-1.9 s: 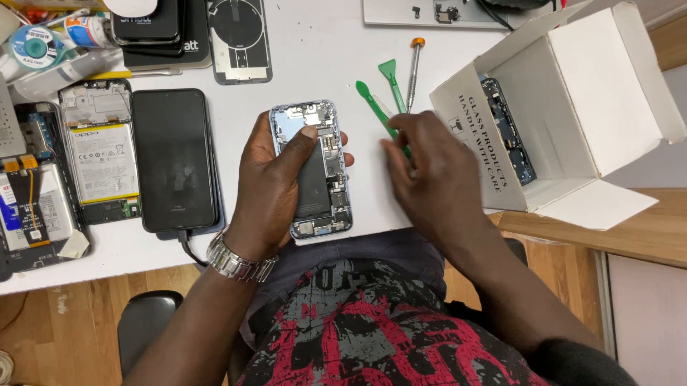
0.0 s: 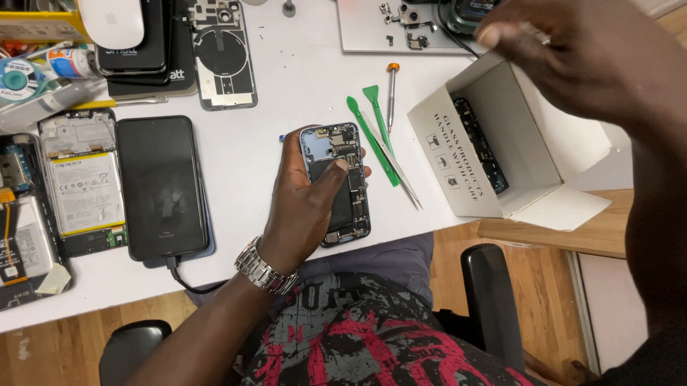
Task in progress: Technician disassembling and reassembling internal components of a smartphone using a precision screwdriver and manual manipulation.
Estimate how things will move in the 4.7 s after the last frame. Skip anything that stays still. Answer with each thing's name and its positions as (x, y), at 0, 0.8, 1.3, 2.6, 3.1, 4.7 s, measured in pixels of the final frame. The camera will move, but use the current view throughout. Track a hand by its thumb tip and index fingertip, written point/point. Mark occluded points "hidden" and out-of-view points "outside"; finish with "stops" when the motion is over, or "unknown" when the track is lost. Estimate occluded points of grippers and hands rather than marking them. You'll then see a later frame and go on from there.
left hand: (345, 157)/(331, 137) (346, 158)/(338, 136) (346, 156)/(337, 135) (344, 157)/(335, 132) (344, 156)/(334, 132) (320, 149)/(329, 135)

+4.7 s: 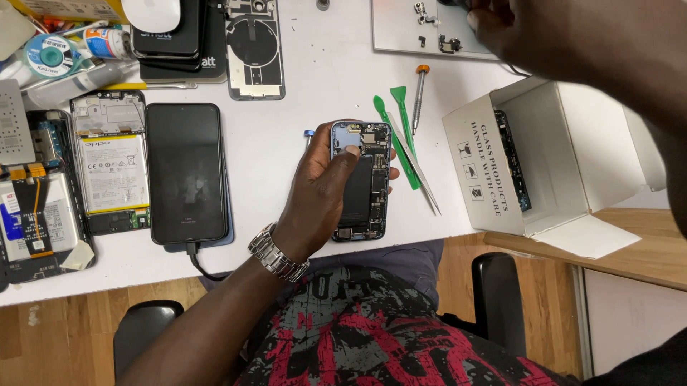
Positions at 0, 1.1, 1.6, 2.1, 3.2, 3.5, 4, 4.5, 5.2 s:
opened blue smartphone: (361, 180) (367, 187) (365, 188) (386, 179) (387, 171) (377, 160) (378, 151) (379, 165) (368, 176)
dual-lens camera module: hidden (412, 65) (401, 38) (409, 34) stops
left hand: (357, 147)/(366, 134) (374, 156)/(374, 141) (368, 162)/(373, 143) (393, 163)/(393, 138) (401, 159)/(394, 148) (391, 141)/(379, 133) (390, 132)/(385, 120) (392, 147)/(386, 133) (374, 142)/(371, 131)
right hand: (487, 25)/(489, 27) (428, 85)/(434, 98) (413, 57)/(415, 56) (403, 170)/(403, 146) (406, 166)/(406, 146) (395, 150)/(393, 132) (399, 135)/(396, 126) (398, 151)/(395, 138) (382, 149)/(374, 138)

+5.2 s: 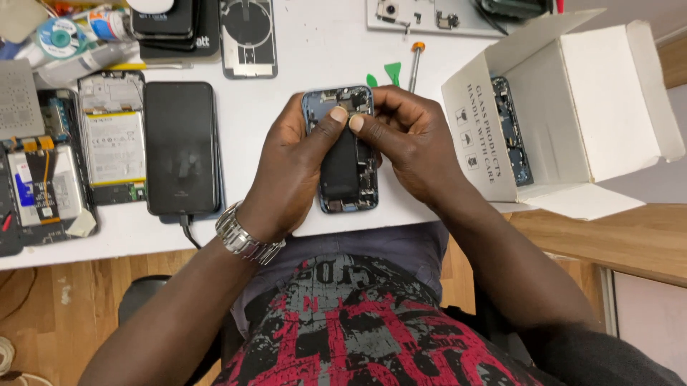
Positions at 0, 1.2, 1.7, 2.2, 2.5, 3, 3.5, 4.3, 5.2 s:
opened blue smartphone: (342, 149) (322, 145) (322, 145) (322, 145) (322, 145) (322, 145) (334, 148) (341, 151) (346, 156)
dual-lens camera module: (388, 10) (339, 74) (334, 93) (334, 97) (332, 98) (333, 103) (353, 97) (334, 113) (336, 115)
left hand: (341, 110)/(343, 102) (317, 90)/(332, 79) (319, 91)/(339, 95) (320, 95)/(338, 102) (316, 99)/(332, 106) (317, 102)/(334, 107) (331, 132)/(331, 66) (331, 152)/(332, 72) (325, 128)/(341, 84)
right hand: (353, 120)/(347, 110) (349, 88)/(360, 16) (355, 93)/(348, 91) (361, 66)/(360, 81) (395, 9)/(395, 20) (384, 16)/(383, 26) (366, 98)/(362, 98) (346, 107)/(344, 112) (348, 106)/(350, 114)

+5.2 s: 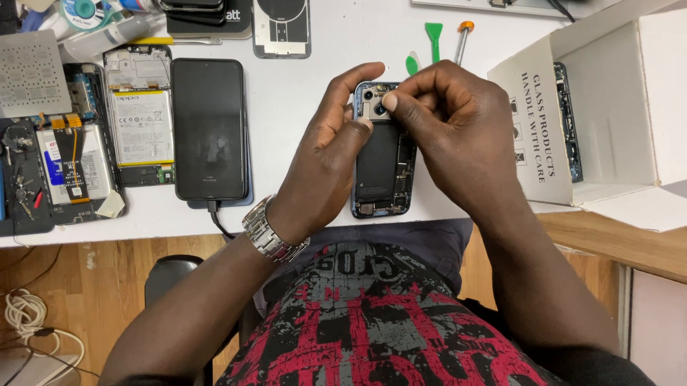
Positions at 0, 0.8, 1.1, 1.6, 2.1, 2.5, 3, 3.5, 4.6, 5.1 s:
dual-lens camera module: (376, 104) (363, 102) (360, 102) (367, 104) (367, 106) (367, 107) (361, 104) (359, 102) (370, 117) (373, 114)
left hand: (364, 119)/(385, 69) (357, 103)/(374, 74) (353, 103)/(372, 74) (346, 125)/(379, 77) (347, 131)/(383, 78) (355, 107)/(383, 83) (356, 105)/(376, 75) (355, 103)/(372, 73) (361, 118)/(390, 93) (348, 123)/(390, 86)
right hand: (391, 96)/(392, 104) (386, 121)/(391, 121) (384, 118)/(393, 116) (373, 125)/(383, 96) (378, 126)/(383, 94) (374, 129)/(379, 101) (401, 113)/(400, 105) (393, 121)/(399, 112) (388, 110)/(400, 101) (389, 106)/(402, 100)

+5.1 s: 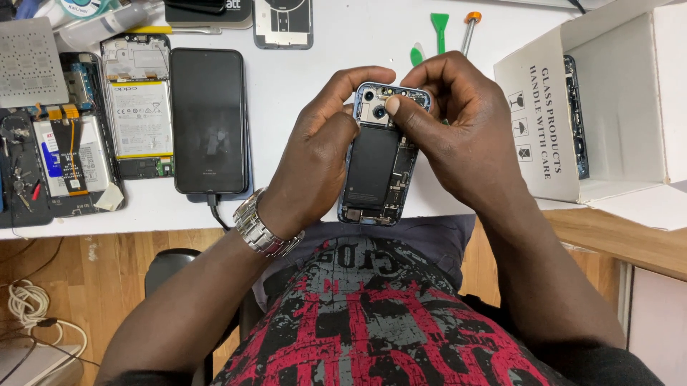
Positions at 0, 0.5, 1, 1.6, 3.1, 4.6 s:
dual-lens camera module: (375, 107) (375, 110) (375, 112) (375, 113) (379, 116) (389, 111)
left hand: (349, 116)/(393, 78) (359, 117)/(393, 84) (362, 119)/(391, 90) (362, 121)/(393, 89) (371, 120)/(390, 86) (393, 118)/(402, 116)
right hand: (392, 99)/(405, 93) (392, 104)/(405, 97) (392, 107)/(401, 103) (388, 107)/(400, 105) (394, 119)/(383, 100) (399, 115)/(392, 103)

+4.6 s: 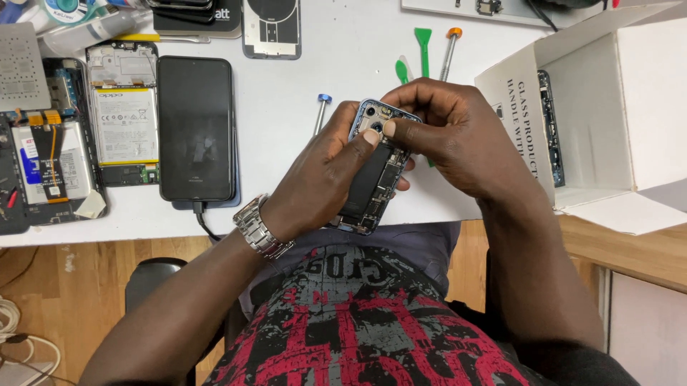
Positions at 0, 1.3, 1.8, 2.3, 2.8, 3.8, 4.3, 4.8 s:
opened blue smartphone: (372, 166) (349, 168) (342, 152) (346, 154) (348, 153) (353, 155) (354, 154) (348, 152)
dual-lens camera module: (375, 121) (335, 108) (334, 104) (337, 107) (339, 106) (348, 109) (347, 109) (342, 106)
blue-capped precision screwdriver: (320, 117) hidden outside outside outside (418, 48) (414, 49) (400, 66)
left hand: (378, 128)/(388, 126) (339, 124)/(354, 88) (333, 109)/(346, 81) (337, 114)/(350, 87) (338, 110)/(350, 81) (352, 118)/(360, 72) (351, 117)/(361, 74) (346, 113)/(358, 81)
right hand: (384, 125)/(378, 113) (351, 98)/(336, 61) outside outside outside (399, 62)/outside (394, 61)/outside (378, 80)/(465, 5)

